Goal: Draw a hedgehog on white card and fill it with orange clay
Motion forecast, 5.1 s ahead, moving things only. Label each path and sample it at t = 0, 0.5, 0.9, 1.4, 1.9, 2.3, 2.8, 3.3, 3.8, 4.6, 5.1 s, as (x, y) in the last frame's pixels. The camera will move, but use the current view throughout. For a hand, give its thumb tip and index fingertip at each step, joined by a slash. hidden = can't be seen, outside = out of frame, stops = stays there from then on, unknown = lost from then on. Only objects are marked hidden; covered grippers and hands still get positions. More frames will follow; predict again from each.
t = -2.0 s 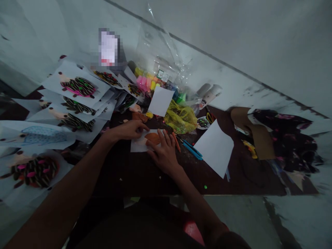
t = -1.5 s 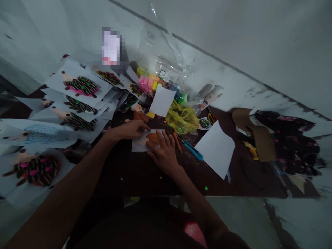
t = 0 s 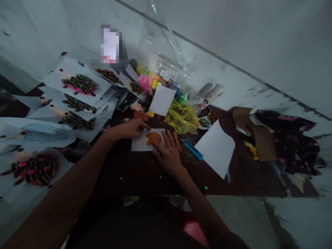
left hand: (139, 132)/(150, 130) (139, 133)/(149, 130) (139, 133)/(149, 130) (140, 132)/(149, 130) (139, 133)/(149, 130) (141, 142)/(148, 130) (137, 146)/(146, 133) stops
right hand: (154, 150)/(152, 141) (152, 148)/(150, 139) (153, 152)/(150, 144) (151, 154)/(147, 147) (152, 150)/(148, 144) (154, 149)/(149, 141) (153, 152)/(148, 143) (154, 150)/(148, 142) stops

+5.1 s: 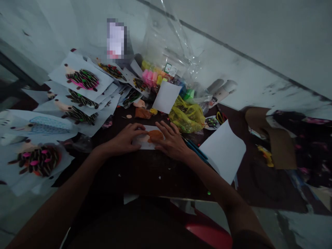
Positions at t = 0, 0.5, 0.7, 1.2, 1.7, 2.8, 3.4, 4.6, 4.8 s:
right hand: (155, 146)/(150, 139) (154, 146)/(150, 137) (153, 146)/(149, 137) (151, 150)/(149, 140) (150, 149)/(149, 139) (150, 150)/(148, 140) (149, 152)/(148, 142) (155, 151)/(151, 142) (155, 150)/(150, 142)

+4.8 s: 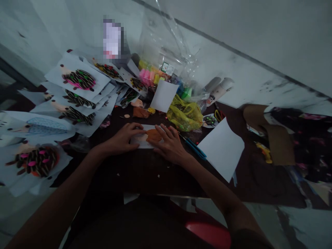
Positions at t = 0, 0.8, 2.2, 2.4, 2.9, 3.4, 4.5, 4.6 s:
left hand: (138, 143)/(147, 133) (137, 143)/(147, 134) (137, 143)/(147, 134) (138, 143)/(147, 133) (138, 144)/(147, 134) (138, 144)/(147, 130) (131, 139)/(141, 128) (132, 139)/(140, 128)
right hand: (154, 149)/(149, 140) (156, 149)/(152, 143) (158, 147)/(153, 139) (158, 147)/(153, 139) (160, 146)/(155, 138) (157, 148)/(153, 139) (150, 145)/(147, 135) (150, 145)/(148, 134)

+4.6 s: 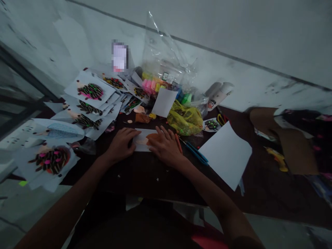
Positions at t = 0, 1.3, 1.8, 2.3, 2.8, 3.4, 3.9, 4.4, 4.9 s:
lump of orange clay: (142, 118) (152, 120) (152, 120) (149, 121) (143, 117) stops
right hand: (150, 148)/(148, 138) (159, 127)/(157, 124) (158, 127)/(157, 126) (159, 128)/(159, 130) (162, 139)/(162, 138) (162, 141)/(159, 142) (168, 143)/(160, 139) (169, 145)/(159, 139) (167, 147)/(158, 142)

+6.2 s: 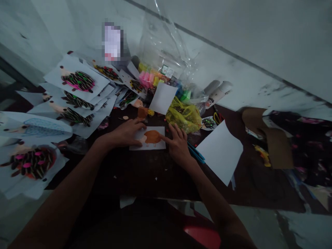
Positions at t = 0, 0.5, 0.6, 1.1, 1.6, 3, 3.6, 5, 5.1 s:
lump of orange clay: (142, 113) (142, 113) (142, 113) (142, 113) (142, 113) (142, 113) (142, 113) (147, 119) (148, 119)
left hand: (141, 143)/(146, 131) (140, 142)/(147, 131) (140, 143)/(147, 131) (140, 143)/(146, 131) (140, 143)/(146, 131) (140, 143)/(146, 131) (141, 143)/(146, 132) (149, 121)/(146, 113) (151, 122)/(148, 114)
right hand: (169, 141)/(159, 134) (167, 145)/(156, 138) (166, 145)/(156, 138) (164, 145)/(153, 139) (169, 147)/(158, 141) (168, 141)/(158, 132) (165, 138)/(156, 132) (155, 126)/(154, 128) (156, 125)/(154, 126)

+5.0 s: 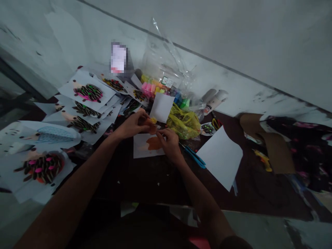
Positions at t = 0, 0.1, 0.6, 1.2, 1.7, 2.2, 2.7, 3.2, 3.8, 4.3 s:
lump of orange clay: (149, 125) (150, 125) (154, 129) (150, 127) (150, 126) (143, 123) (136, 120) stops
left hand: (151, 127)/(148, 120) (153, 128)/(149, 120) (156, 130)/(155, 124) (156, 129)/(152, 124) (157, 135)/(154, 123) unknown
right hand: (157, 132)/(155, 134) (157, 131)/(156, 132) (162, 130)/(161, 134) (156, 134)/(155, 133) (157, 134)/(157, 137) (154, 143)/(152, 144) (154, 151)/(149, 148) (154, 151)/(149, 147) (154, 153)/(150, 147) (153, 154)/(149, 148)

